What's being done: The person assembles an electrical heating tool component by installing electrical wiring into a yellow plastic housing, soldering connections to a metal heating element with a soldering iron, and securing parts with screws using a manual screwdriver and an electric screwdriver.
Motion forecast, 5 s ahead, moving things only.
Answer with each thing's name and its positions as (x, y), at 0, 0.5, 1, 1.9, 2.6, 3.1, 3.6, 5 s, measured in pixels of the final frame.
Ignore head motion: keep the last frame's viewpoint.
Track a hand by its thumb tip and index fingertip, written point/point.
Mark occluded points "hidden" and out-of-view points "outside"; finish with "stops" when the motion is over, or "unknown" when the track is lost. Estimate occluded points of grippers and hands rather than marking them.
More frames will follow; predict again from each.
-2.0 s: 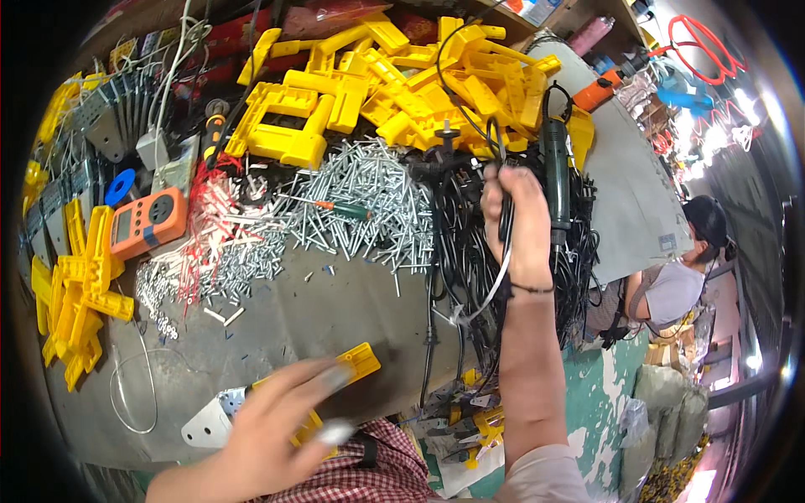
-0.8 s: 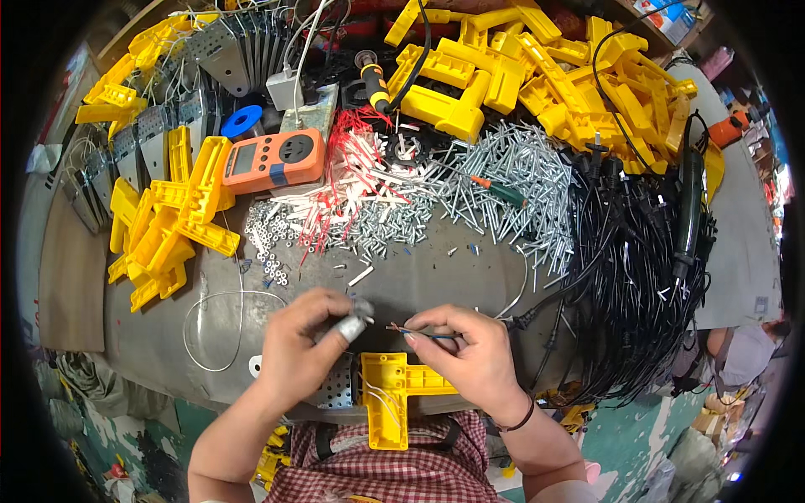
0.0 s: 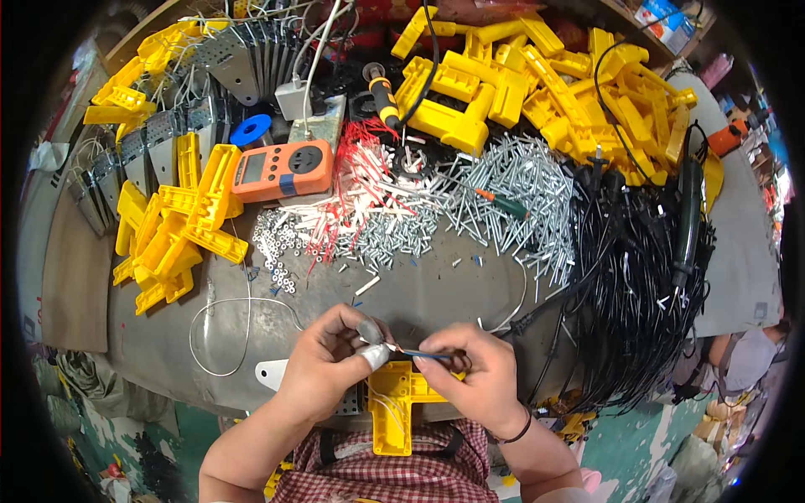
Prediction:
black power cord: (443, 357) (445, 351) (461, 342) (467, 358) (456, 367) (455, 350) (443, 353) (468, 335)
white insulating sleeve: (389, 346) (410, 338) (429, 331) (446, 390) (424, 386) hidden hidden hidden
white insulating sleeve: hidden hidden hidden (412, 373) (396, 363) (386, 356) hidden hidden
left hand: (383, 353)/(371, 339) (399, 364)/(382, 350) (397, 341)/(401, 323) (410, 383)/(407, 365) (391, 368)/(392, 356) (382, 366)/(381, 345) (378, 374)/(384, 351) (342, 250)/(354, 232)
right hand: (417, 361)/(423, 345) (421, 365)/(423, 338) (448, 345)/(445, 297) (435, 363)/(428, 347) (423, 371)/(426, 348) (435, 357)/(438, 334) (424, 363)/(429, 349) (430, 319)/(424, 314)

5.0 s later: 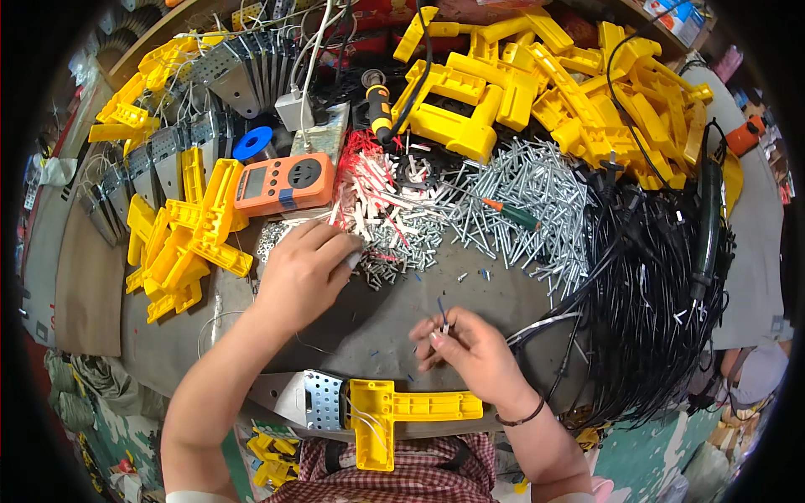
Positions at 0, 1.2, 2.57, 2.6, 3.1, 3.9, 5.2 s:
black power cord: (472, 350) (436, 398) (432, 371) (431, 371) (419, 366) (413, 359) (416, 339)
short red wire: hidden (356, 335) (359, 366) (361, 367) (341, 391) (321, 375) (342, 341)
left hand: (342, 264)/(353, 246) (342, 348)/(338, 329) (359, 376)/(356, 356) (360, 377)/(357, 356) (366, 388)/(350, 359) (355, 381)/(347, 321) (342, 399)/(328, 348)
right hand: (430, 335)/(425, 330) (386, 411)/(384, 404) (403, 376)/(396, 362) (403, 377)/(395, 362) (386, 369)/(389, 362) (389, 364)/(380, 346) (376, 334)/(379, 327)

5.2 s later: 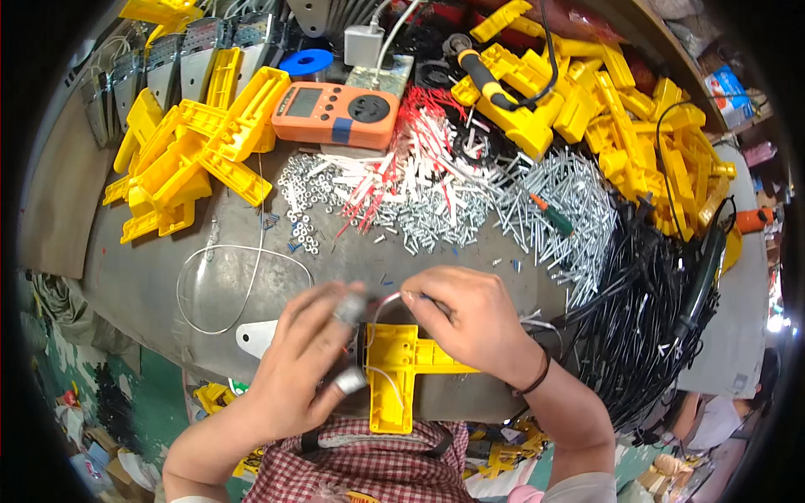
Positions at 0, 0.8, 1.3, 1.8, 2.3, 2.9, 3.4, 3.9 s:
black power cord: (459, 314) (469, 321) (469, 321) (470, 288) (470, 339) (465, 335) (474, 332) (473, 327)
short red wire: (375, 302) (383, 288) stops
left hand: (354, 367)/(362, 307) (367, 353)/(385, 334) (393, 368)/(404, 352) (391, 347)/(392, 329) (390, 345)/(396, 324) (409, 351)/(415, 319) (388, 341)/(413, 258) (401, 353)/(424, 327)
right hand: (410, 300)/(412, 293) (429, 372)/(441, 363) (423, 361)/(431, 355) (432, 281)/(431, 264) (426, 341)/(427, 328) (429, 340)/(432, 337) (440, 325)/(438, 314) (418, 332)/(413, 323)

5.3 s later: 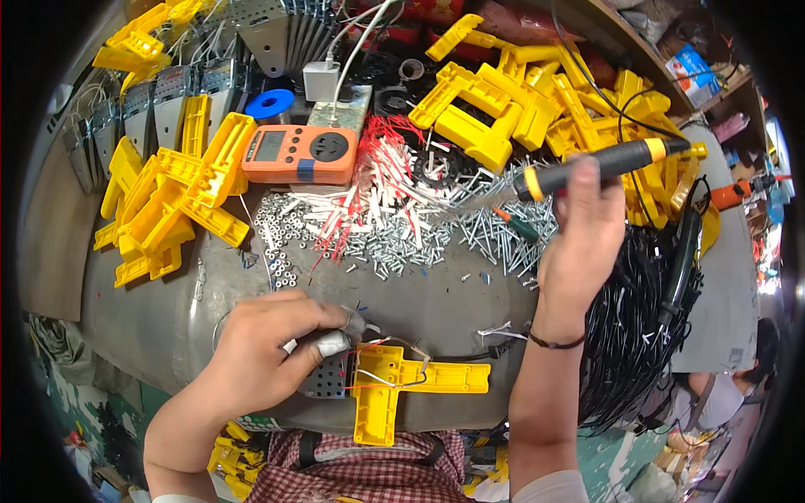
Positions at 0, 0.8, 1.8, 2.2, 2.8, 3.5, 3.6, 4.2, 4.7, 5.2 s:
yellow plastic housing with metal heating plate: (380, 376) (380, 376) (380, 376) (380, 376) (380, 376) (377, 373) (366, 370) (354, 374) stops
black power cord: (463, 357) (463, 357) (463, 357) (463, 357) (463, 357) (463, 357) (463, 357) (480, 350) (456, 356) (462, 348)
black and yellow soldering iron: (553, 180) (497, 216) (480, 237) (476, 245) (546, 180) (457, 69) (439, 87) (429, 86) stops
looped silver solder wire: (270, 302) (313, 298) (339, 352) (336, 356) (214, 290) (236, 294) stops
white insulating sleeve: hidden hidden hidden hidden hidden hidden hidden hidden (362, 376) (391, 345)
white insulating sleeve: hidden hidden hidden hidden hidden hidden hidden hidden (370, 352) (408, 376)
left hand: (329, 344)/(341, 324) (308, 310)/(312, 288) (336, 359)/(344, 343) (340, 366)/(346, 348) (269, 287)/(278, 264) (330, 407)/(335, 328) (321, 406)/(325, 325) (433, 375)/(434, 342) (322, 358)/(326, 321) (353, 362)/(363, 334)
right hand: (585, 161)/(576, 154) (528, 170)/(501, 175) (493, 185)/(475, 203) (487, 190)/(467, 205) (565, 155)/(545, 162) (437, 82)/(450, 71) (433, 109)/(447, 92) (454, 361)/(446, 345) (367, 359)/(363, 344) (410, 343)/(408, 333)

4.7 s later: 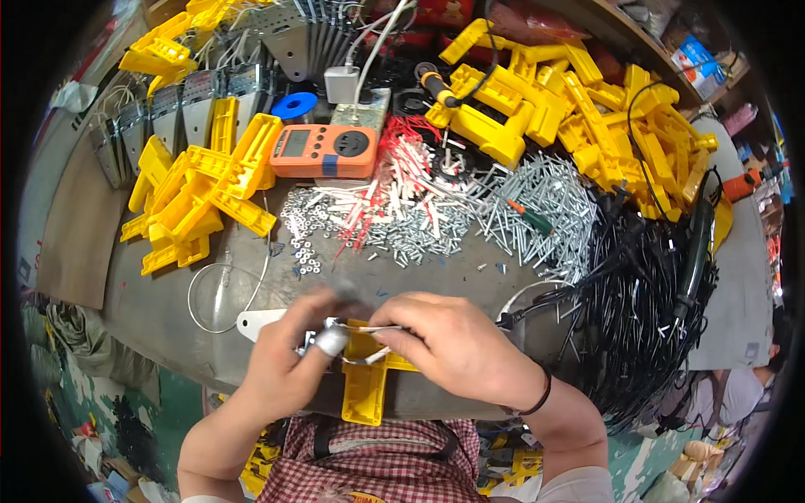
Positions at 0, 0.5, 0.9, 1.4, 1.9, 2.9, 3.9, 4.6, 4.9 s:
black power cord: (465, 337) (474, 333) (469, 339) (468, 334) (468, 342) (467, 331) (476, 342) (476, 349) (476, 349)
white insulating sleeve: (375, 356) (404, 330) stops
white insulating sleeve: (382, 329) (418, 354) (418, 354) (418, 354) (418, 354) (418, 354) (409, 350) (405, 357) (402, 357)
left hand: (338, 338)/(343, 303) (368, 348)/(378, 318) (380, 347)/(384, 327) (368, 341)/(377, 330) (369, 345)/(376, 329) (369, 335)/(375, 323) (377, 361)/(374, 346) (376, 365)/(377, 353) (375, 364)/(378, 346)
right hand: (380, 339)/(378, 326) (423, 329)/(421, 319) (422, 333)/(419, 325) (427, 338)/(426, 333) (416, 343)/(410, 326) (422, 336)/(422, 331) (429, 353)/(429, 341) (417, 361)/(417, 349) (422, 359)/(426, 351)

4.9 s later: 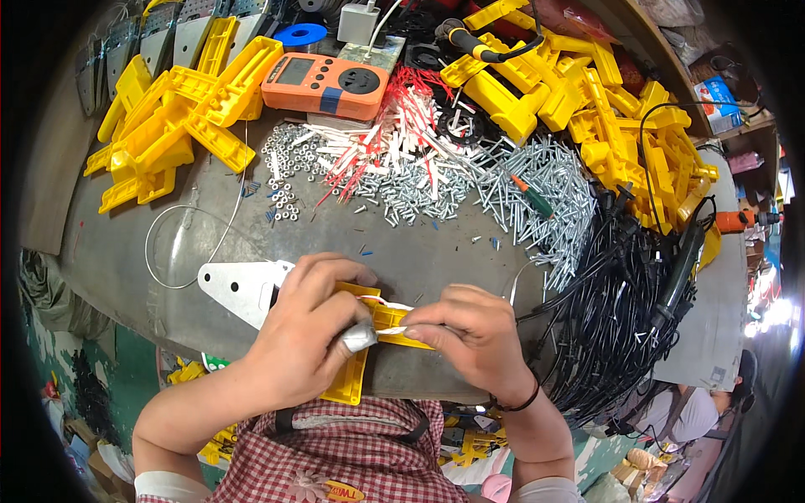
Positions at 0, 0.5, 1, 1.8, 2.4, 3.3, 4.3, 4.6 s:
yellow plastic housing with metal heating plate: (357, 322) (353, 331) (350, 329) (363, 317) (377, 316) (361, 315) (417, 268) (381, 326)
black power cord: (468, 328) (469, 326) (464, 314) (477, 307) (483, 303) stops
green and orange screwdriver: (531, 196) (531, 196) (531, 196) (531, 196) (539, 184) (446, 319) (500, 168) (509, 139)
white insulating sleeve: (396, 306) (388, 310) (400, 304) (395, 270) (407, 259) stops
left hand: (355, 334)/(362, 315) (351, 320)/(366, 293) (345, 309)/(355, 293) (347, 351)/(361, 334) (350, 316)/(381, 286) (353, 388)/(370, 344) (400, 398)/(401, 279) (391, 354)/(413, 295)
right hand: (410, 334)/(414, 324) (407, 322)/(407, 299) (417, 311)/(418, 302) (410, 266)/(418, 261) (545, 200)/(557, 186) (478, 297)/(420, 334) (412, 247)/(398, 298) (521, 271)/(549, 226)

